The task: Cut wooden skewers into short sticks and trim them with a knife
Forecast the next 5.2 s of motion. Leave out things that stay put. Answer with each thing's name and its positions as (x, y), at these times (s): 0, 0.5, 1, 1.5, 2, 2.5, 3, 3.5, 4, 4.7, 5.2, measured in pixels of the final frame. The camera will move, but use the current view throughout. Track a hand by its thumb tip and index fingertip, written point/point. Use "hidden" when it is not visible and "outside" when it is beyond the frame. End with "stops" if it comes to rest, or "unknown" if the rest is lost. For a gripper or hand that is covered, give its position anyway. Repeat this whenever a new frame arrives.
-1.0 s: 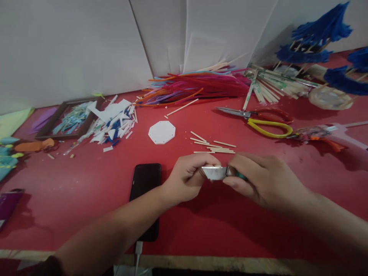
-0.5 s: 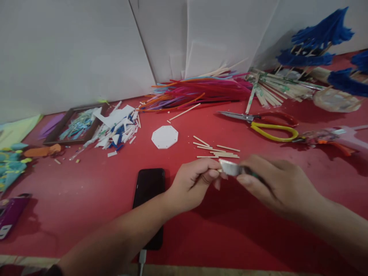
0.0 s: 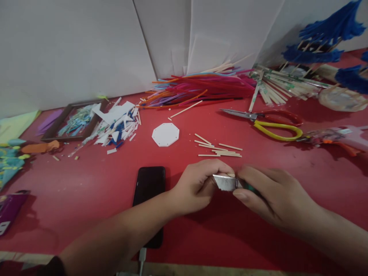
green and black utility knife: (254, 189) (257, 190) (254, 189) (253, 189) (276, 163) (253, 185) (253, 186) (257, 198) (261, 199) (285, 162) (259, 147)
short wooden stick: (224, 174) (224, 174) (224, 174) (223, 175) (223, 170) (223, 173) (224, 174) (234, 187) (236, 192) (232, 187) (221, 164)
left hand: (221, 180)/(228, 187) (221, 182)/(225, 187) (222, 183)/(226, 187) (219, 183)/(225, 189) (222, 165)/(221, 183) (216, 181)/(228, 187) (216, 183)/(227, 188) (231, 185)/(227, 199) (233, 189)/(231, 204) (232, 185)/(232, 201) (229, 169)/(227, 154)
right hand: (235, 190)/(247, 196) (237, 189)/(246, 194) (235, 189)/(245, 195) (232, 191)/(243, 196) (268, 155)/(270, 169) (236, 186)/(246, 193) (236, 186)/(245, 193) (242, 199)/(252, 207) (247, 208)/(254, 206) (274, 156)/(273, 168) (248, 147)/(241, 135)

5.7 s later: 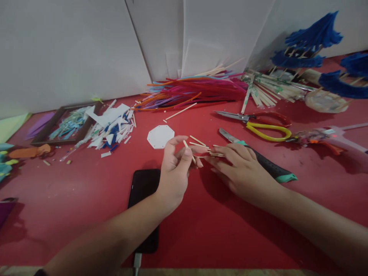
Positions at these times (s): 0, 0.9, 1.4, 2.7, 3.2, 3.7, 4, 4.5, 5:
short wooden stick: (189, 152) (209, 162) (214, 169) (214, 167) (213, 162) (213, 165) (216, 174) stops
short wooden stick: (205, 156) (214, 166) (217, 171) (216, 170) (216, 165) (216, 169) (219, 177) stops
left hand: (196, 146)/(187, 142) (205, 165)/(208, 166) (204, 173)/(211, 157) (202, 174)/(210, 162) (205, 170)/(206, 162) (203, 174)/(209, 165) (201, 177)/(211, 172) stops
right hand: (216, 166)/(206, 160) (219, 168)/(213, 171) (217, 169)/(214, 169) (217, 167)/(212, 169) (212, 166)/(211, 167) (212, 170)/(215, 173) (217, 175)/(221, 183) (216, 175)/(219, 182) (214, 174)/(213, 177)

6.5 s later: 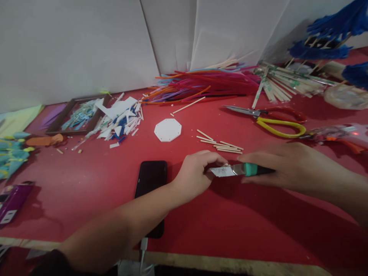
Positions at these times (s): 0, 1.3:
green and black utility knife: (253, 169) (259, 142)
left hand: (210, 171)/(226, 170) (220, 167)/(227, 168)
right hand: (248, 176)/(236, 166) (242, 145)/(247, 142)

